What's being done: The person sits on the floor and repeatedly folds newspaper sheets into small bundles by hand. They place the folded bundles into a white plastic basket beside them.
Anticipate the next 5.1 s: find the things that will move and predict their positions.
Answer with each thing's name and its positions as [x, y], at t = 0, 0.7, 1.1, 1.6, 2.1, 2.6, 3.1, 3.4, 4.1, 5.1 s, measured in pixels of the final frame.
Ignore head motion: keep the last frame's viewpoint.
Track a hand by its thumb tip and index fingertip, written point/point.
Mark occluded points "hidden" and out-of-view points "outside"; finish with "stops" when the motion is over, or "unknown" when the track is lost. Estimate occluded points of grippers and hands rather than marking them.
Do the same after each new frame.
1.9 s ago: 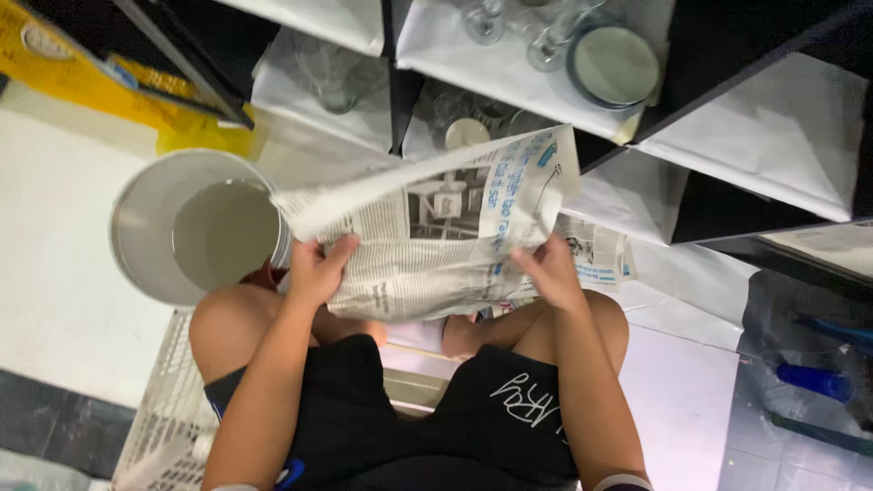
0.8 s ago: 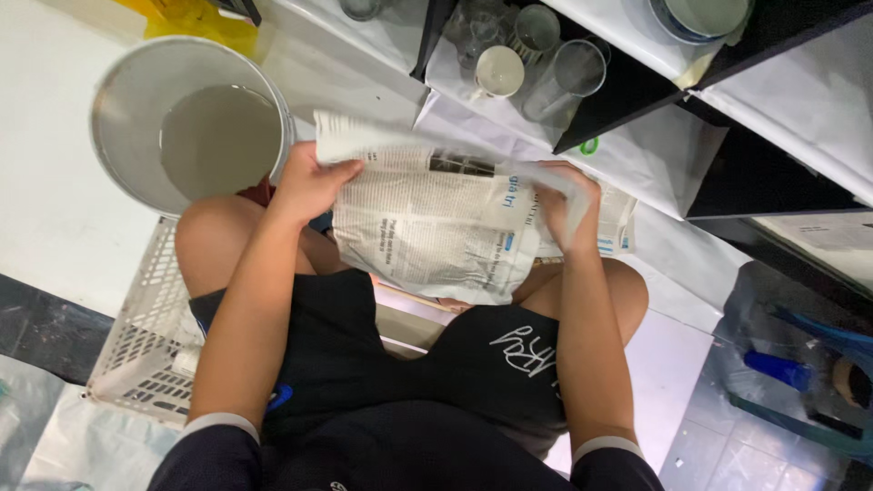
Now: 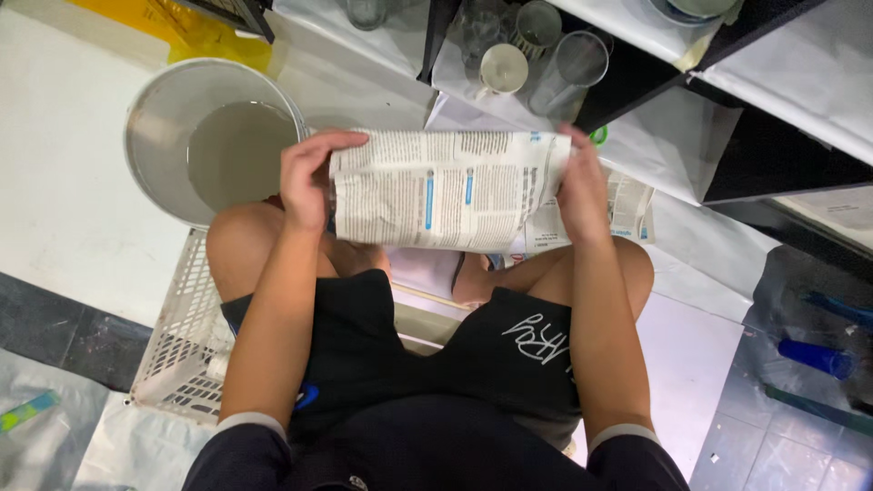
large newspaper sheet with blue headlines: [445, 190] [446, 188] [445, 202] [489, 214] [446, 211] [436, 148] [436, 222] [430, 212] [442, 213] [459, 205]
left hand: [324, 147]/[354, 141] [430, 194]/[433, 157] [436, 196]/[426, 187] [381, 163]/[378, 161] [412, 192]/[402, 179] [371, 148]/[367, 146] [357, 180]/[371, 171] [354, 175]/[365, 179] [429, 212]/[432, 176] [409, 176]/[374, 182]
right hand: [568, 149]/[558, 134] [492, 193]/[487, 184] [463, 193]/[461, 182] [591, 166]/[586, 157] [504, 203]/[519, 195] [473, 184]/[481, 168] [491, 196]/[489, 171] [494, 179]/[491, 175] [466, 201]/[465, 186] [518, 164]/[519, 157]

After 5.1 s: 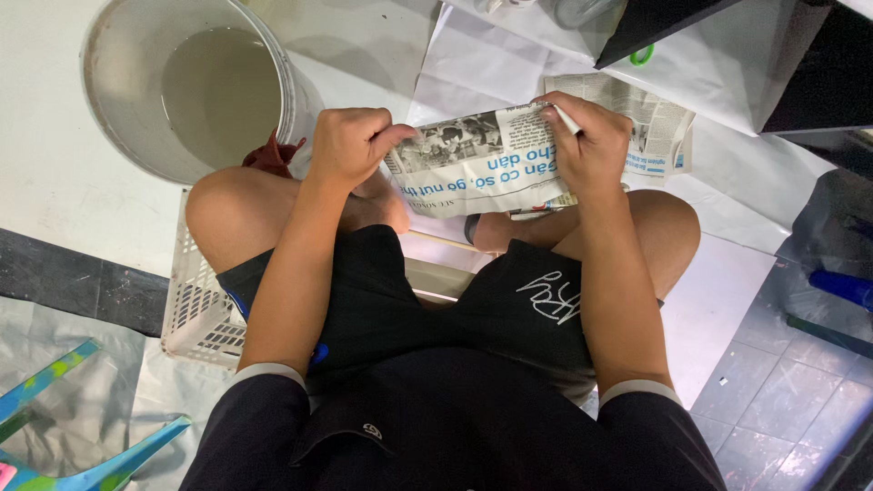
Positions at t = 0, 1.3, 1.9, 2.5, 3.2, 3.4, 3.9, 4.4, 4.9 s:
large newspaper sheet with blue headlines: [475, 161] [475, 173] [463, 154] [453, 174] [464, 161] [476, 176] [462, 153] [459, 118] [460, 125]
left hand: [415, 130]/[376, 139] [402, 150]/[414, 143] [392, 124]/[412, 127] [436, 139]/[431, 134] [408, 122]/[410, 108] [424, 139]/[429, 119] [440, 150]/[430, 146] [440, 134]/[441, 112] [429, 135]/[429, 119]
right hand: [544, 107]/[545, 98] [494, 154]/[492, 137] [485, 137]/[487, 123] [493, 122]/[491, 125] [527, 104]/[519, 108] [506, 120]/[504, 120] [490, 142]/[499, 132] [473, 140]/[468, 124] [479, 141]/[480, 125]

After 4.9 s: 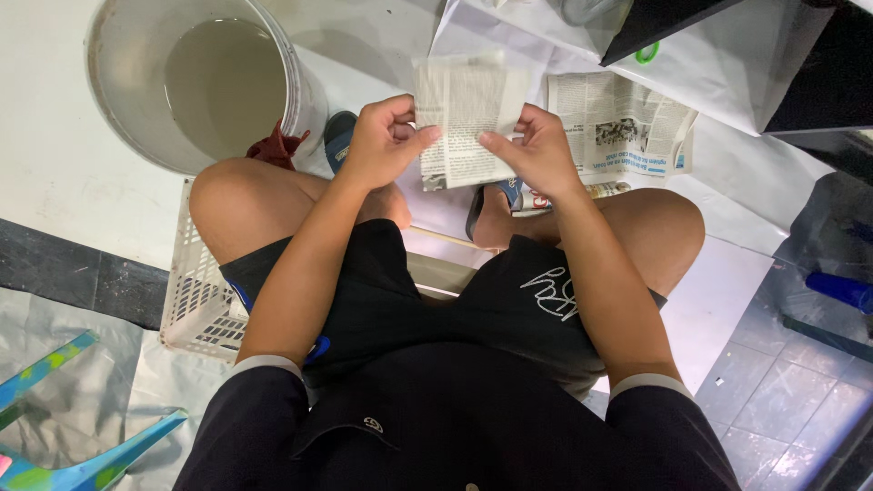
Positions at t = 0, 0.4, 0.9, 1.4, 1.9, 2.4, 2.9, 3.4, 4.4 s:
large newspaper sheet with blue headlines: [467, 121] [471, 149] [460, 156] [434, 161] [442, 159] [659, 154] [642, 266] hidden hidden
left hand: [435, 131]/[436, 115] [415, 138]/[439, 133] [416, 176]/[445, 117] [429, 143]/[422, 128] [435, 136]/[414, 136] [539, 171]/[510, 172] [629, 313]/[659, 298] [607, 297]/[643, 288] [205, 299]/[197, 290]
right hand: [486, 138]/[487, 122] [507, 129]/[492, 124] [480, 145]/[479, 113] [454, 135]/[455, 112] [465, 108]/[468, 103] [748, 135]/[733, 134] [664, 285]/[653, 280] [733, 277]/[733, 256] [246, 359]/[231, 379]

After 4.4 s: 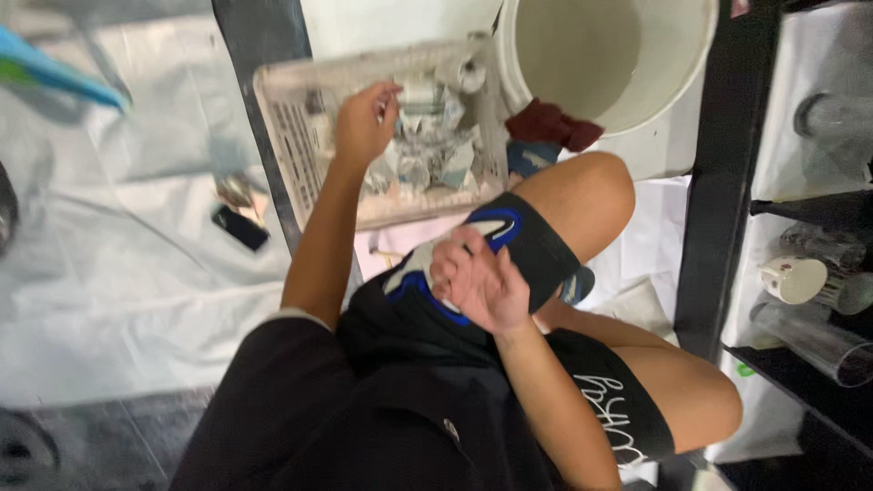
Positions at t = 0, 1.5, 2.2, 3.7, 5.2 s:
small crumpled newspaper sheet: [469, 75] [445, 49] [669, 231] [690, 270] [655, 273]
left hand: [396, 103]/[401, 90] [466, 76]/[458, 8] [723, 152]/[768, 204] [700, 290]/[768, 278] [686, 292]/[700, 255]
right hand: [507, 255]/[455, 237] [515, 215]/[479, 215] [711, 291]/[734, 266] [692, 301]/[725, 302] [772, 375]/[764, 346]

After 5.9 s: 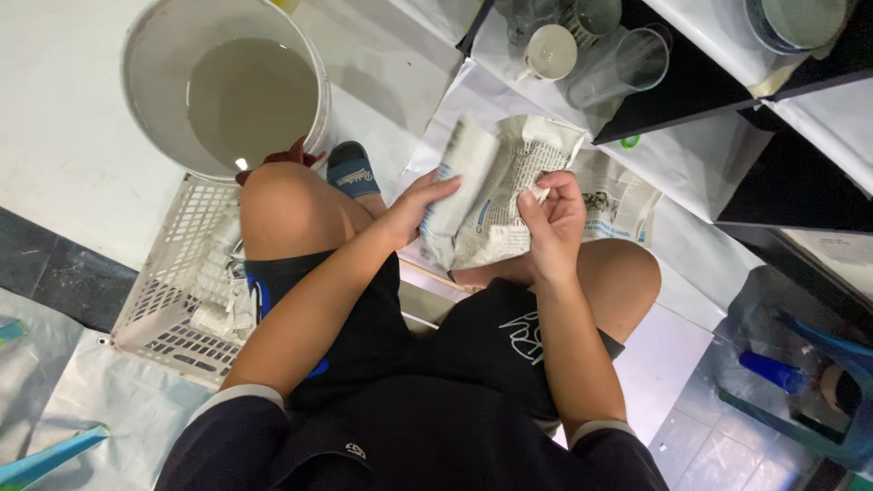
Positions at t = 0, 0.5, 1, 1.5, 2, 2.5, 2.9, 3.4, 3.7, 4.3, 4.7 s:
small crumpled newspaper sheet: [502, 191] [558, 280] [534, 323] [556, 330] [553, 320] [552, 306] [540, 295] [480, 174] [471, 184] [480, 110] [521, 118]
small clear glass: hidden [443, 197] [514, 144] [547, 64] [553, 21] [538, 14] [524, 25] [524, 25] [524, 25] hidden hidden
left hand: [455, 179]/[470, 173] [460, 194]/[461, 182] [528, 170]/[509, 133] [542, 90]/[557, 39] [529, 59]/[556, 8] [534, 45]/outside [569, 108]/[580, 81] [449, 178]/[443, 172] [421, 168]/[410, 166] [423, 149]/[424, 142] [427, 167]/[428, 164]
right hand: [523, 198]/[542, 190] [627, 297]/[628, 256] [614, 294]/[609, 276] [624, 306]/[614, 287] [621, 295]/[611, 274] [623, 278]/[616, 260] [613, 261]/[612, 243] [532, 207]/[547, 152] [561, 165]/[566, 145] [530, 160]/[527, 158] [588, 148]/[568, 155]

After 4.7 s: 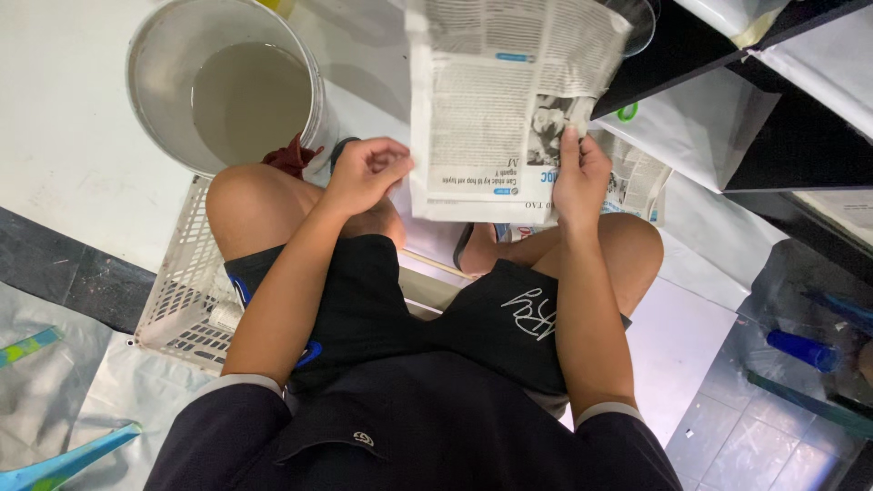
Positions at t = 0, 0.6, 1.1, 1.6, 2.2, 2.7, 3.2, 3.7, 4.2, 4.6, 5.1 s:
small crumpled newspaper sheet: [502, 106] [456, 151] [453, 188] [457, 161] [448, 192] [459, 194] [499, 183] [470, 202] [479, 212] [460, 192] [478, 145]
left hand: [409, 163]/[412, 160] [403, 149]/[402, 143] [389, 150]/[388, 152] [374, 139]/[381, 110] [449, 181]/[450, 156] [444, 180]/[438, 170] [428, 158]/[423, 152] [449, 171]/[438, 170] [456, 194]/[456, 164] [440, 190]/[437, 177] [443, 157]/[438, 150]
right hand: [570, 132]/[552, 140] [523, 157]/[526, 142] [550, 136]/[533, 135] [511, 149]/[514, 137] [468, 182]/[472, 171] [500, 153]/[494, 148] [571, 133]/[567, 126] [520, 143]/[515, 137] [511, 155]/[507, 150] [520, 176]/[526, 168] [502, 146]/[504, 138]

